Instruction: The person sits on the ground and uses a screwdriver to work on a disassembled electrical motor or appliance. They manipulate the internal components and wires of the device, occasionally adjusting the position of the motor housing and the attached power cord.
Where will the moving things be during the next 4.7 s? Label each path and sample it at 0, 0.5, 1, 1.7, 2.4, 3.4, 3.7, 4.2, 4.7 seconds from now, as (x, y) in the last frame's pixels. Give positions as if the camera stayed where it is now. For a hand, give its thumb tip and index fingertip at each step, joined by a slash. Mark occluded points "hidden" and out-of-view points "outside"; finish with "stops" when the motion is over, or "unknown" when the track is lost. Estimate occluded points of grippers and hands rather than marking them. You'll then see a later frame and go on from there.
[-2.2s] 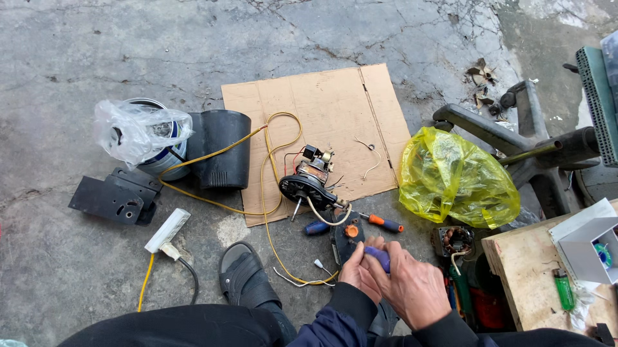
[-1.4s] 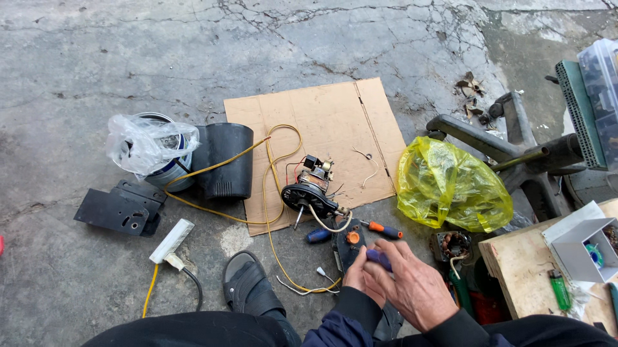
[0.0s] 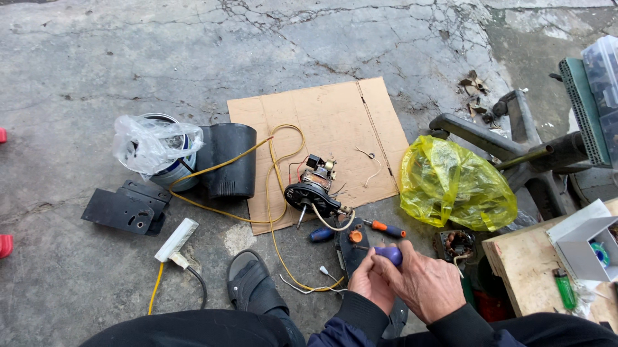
purple-handled screwdriver: (384, 254) (380, 254) (377, 252) (371, 250) (371, 247) (415, 221) (437, 225) (390, 236) (390, 236)
black fan switch housing with orange knob: (352, 249) (352, 249) (352, 249) (356, 262) (357, 262) (356, 261) (356, 261) (358, 265) (341, 241)
left hand: (372, 249)/(381, 246) (368, 241)/(376, 246) (367, 248)/(376, 251) (347, 264)/(339, 258) (347, 264)/(341, 259) (336, 242)/(327, 234) (298, 230)/(312, 232) (314, 185)/(290, 197) (352, 234)/(325, 235)
right hand: (377, 263)/(406, 262) (379, 270)/(382, 247) (380, 261)/(385, 249) (364, 256)/(375, 240) (363, 256)/(388, 248) (417, 221)/(436, 228) (445, 229)/(462, 214) (348, 244)/(358, 232) (342, 238)/(355, 222)

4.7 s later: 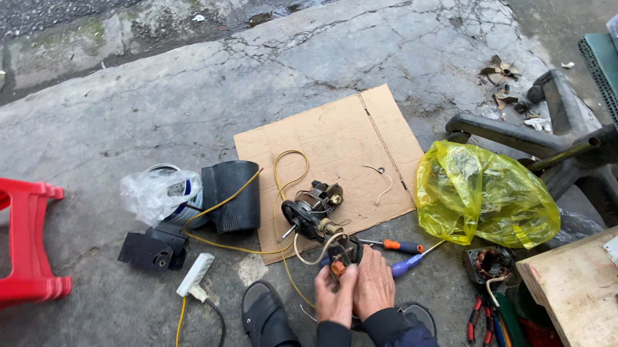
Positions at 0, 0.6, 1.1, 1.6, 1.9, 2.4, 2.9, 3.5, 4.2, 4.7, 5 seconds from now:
electric fan motor: (312, 210) (312, 210) (312, 210) (319, 228) (313, 227) (315, 225) (316, 226) (319, 230) (323, 227) stops
black fan switch housing with orange knob: (348, 273) (337, 299) (340, 301) (351, 305) (346, 308) (353, 309) (350, 313) (354, 321) (357, 321) stops
left hand: (353, 268)/(331, 267) (339, 274)/(320, 277) (323, 280)/(337, 278) (316, 269)/(311, 250) (317, 258)/(312, 246) (324, 251)/(328, 247) (332, 256)/(333, 253) (333, 264)/(331, 262) (335, 247)/(341, 250) (337, 245)/(347, 247) (338, 243)/(349, 243)
right hand: (350, 268)/(363, 249) (348, 315)/(334, 289) (335, 331)/(351, 279) (340, 319)/(342, 295) (337, 310)/(331, 283) (343, 305)/(335, 291) (337, 314)/(338, 287) (339, 310)/(345, 274) (347, 308)/(347, 276) (359, 311)/(355, 279) (357, 315)/(360, 281)

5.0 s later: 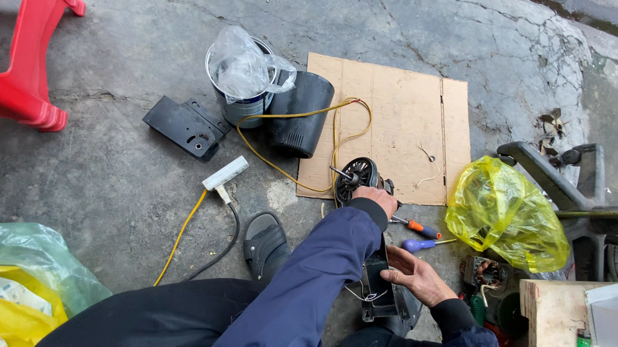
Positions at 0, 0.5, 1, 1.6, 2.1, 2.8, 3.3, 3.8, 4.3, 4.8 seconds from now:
black fan switch housing with orange knob: (378, 279) (377, 279) (377, 278) (385, 280) (385, 284) (383, 283) (383, 285) (398, 277) (402, 281) (363, 276)
left hand: (383, 206)/(388, 210) (380, 215)/(379, 214) (381, 210)/(381, 212) (387, 207)/(392, 209) (386, 217)/(379, 217) (383, 231)/(379, 230) (361, 256)/(347, 251) (372, 248)/(368, 236) (374, 251)/(368, 234) (348, 250)/(332, 244)
right hand: (384, 274)/(385, 247) (380, 274)/(383, 244) (384, 273)/(376, 244) (392, 271)/(384, 244) (387, 255)/(385, 243) (387, 256)/(382, 253) (391, 256)/(389, 242) (401, 250)/(399, 238) (450, 253)/(437, 250) (423, 239)/(432, 253)

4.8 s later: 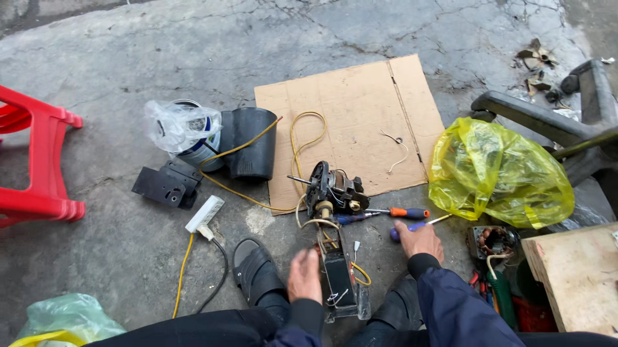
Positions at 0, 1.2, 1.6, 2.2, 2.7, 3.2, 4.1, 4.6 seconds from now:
purple-handled screwdriver: (413, 227) (383, 258) (379, 259) (379, 260) (379, 267) (379, 256) (375, 253) (374, 258)
black fan switch housing with orange knob: (338, 275) (313, 259) stops
left hand: (312, 253)/(306, 251) (326, 268)/(305, 253) (326, 268)/(305, 254) (326, 267)/(305, 253) (327, 264)/(305, 255) (327, 259)/(301, 256) stops
right hand: (397, 222)/(418, 233) (407, 247)/(407, 250) (402, 247)/(402, 251) (402, 249)/(402, 253) (400, 255)/(398, 270) (395, 246)/(394, 252) (375, 260)/(379, 251) (374, 268)/(381, 253)

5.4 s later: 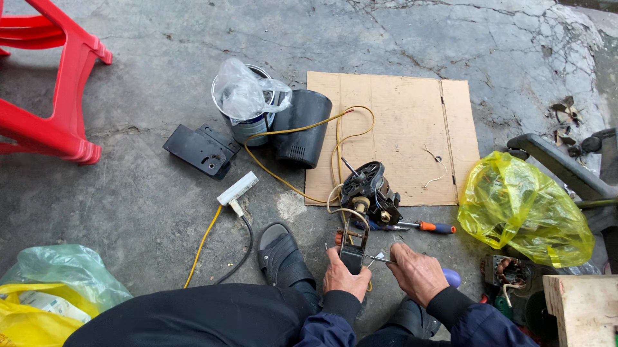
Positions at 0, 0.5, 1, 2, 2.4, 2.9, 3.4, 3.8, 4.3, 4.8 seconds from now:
purple-handled screwdriver: (420, 269) (420, 274) (423, 262) (427, 239) stops
black fan switch housing with orange knob: (352, 258) (353, 259) (350, 256) (355, 276) (356, 276) (356, 274) (356, 276) (357, 279) (362, 281) (363, 283)
left hand: (362, 269)/(341, 251) (363, 268)/(344, 253) (358, 249)/(343, 250) (351, 232)/(349, 216) (353, 235)/(348, 225) (351, 235)/(348, 223) (351, 235)/(350, 223) (351, 238)/(350, 223) (372, 242)/(363, 244) (374, 242)/(363, 244)
right hand: (387, 266)/(398, 263) (380, 266)/(389, 263) (381, 250)/(382, 241) (368, 231)/(365, 224) (372, 231)/(369, 230) (370, 232)/(367, 232) (370, 235)/(366, 238) (373, 236)/(369, 241) (367, 232)/(366, 238) (366, 229)/(366, 234)

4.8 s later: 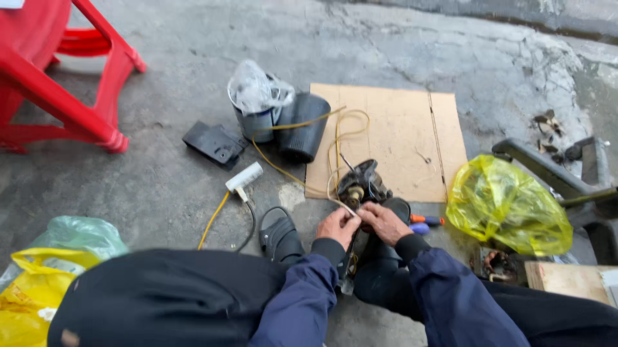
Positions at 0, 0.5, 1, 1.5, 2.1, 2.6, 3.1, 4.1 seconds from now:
left hand: (362, 218)/(353, 222) (360, 217)/(354, 222) (361, 217)/(354, 223) (361, 219)/(355, 225) (365, 218)/(357, 227) (363, 225)/(356, 230) (360, 243)/(360, 230) (364, 248)/(363, 215)
right hand: (357, 211)/(357, 217) (360, 213)/(365, 214) (362, 212)/(366, 214) (364, 216)/(366, 214) (363, 213)/(363, 214) (368, 216)/(368, 215) (374, 215)/(368, 208) (372, 214)/(368, 207)

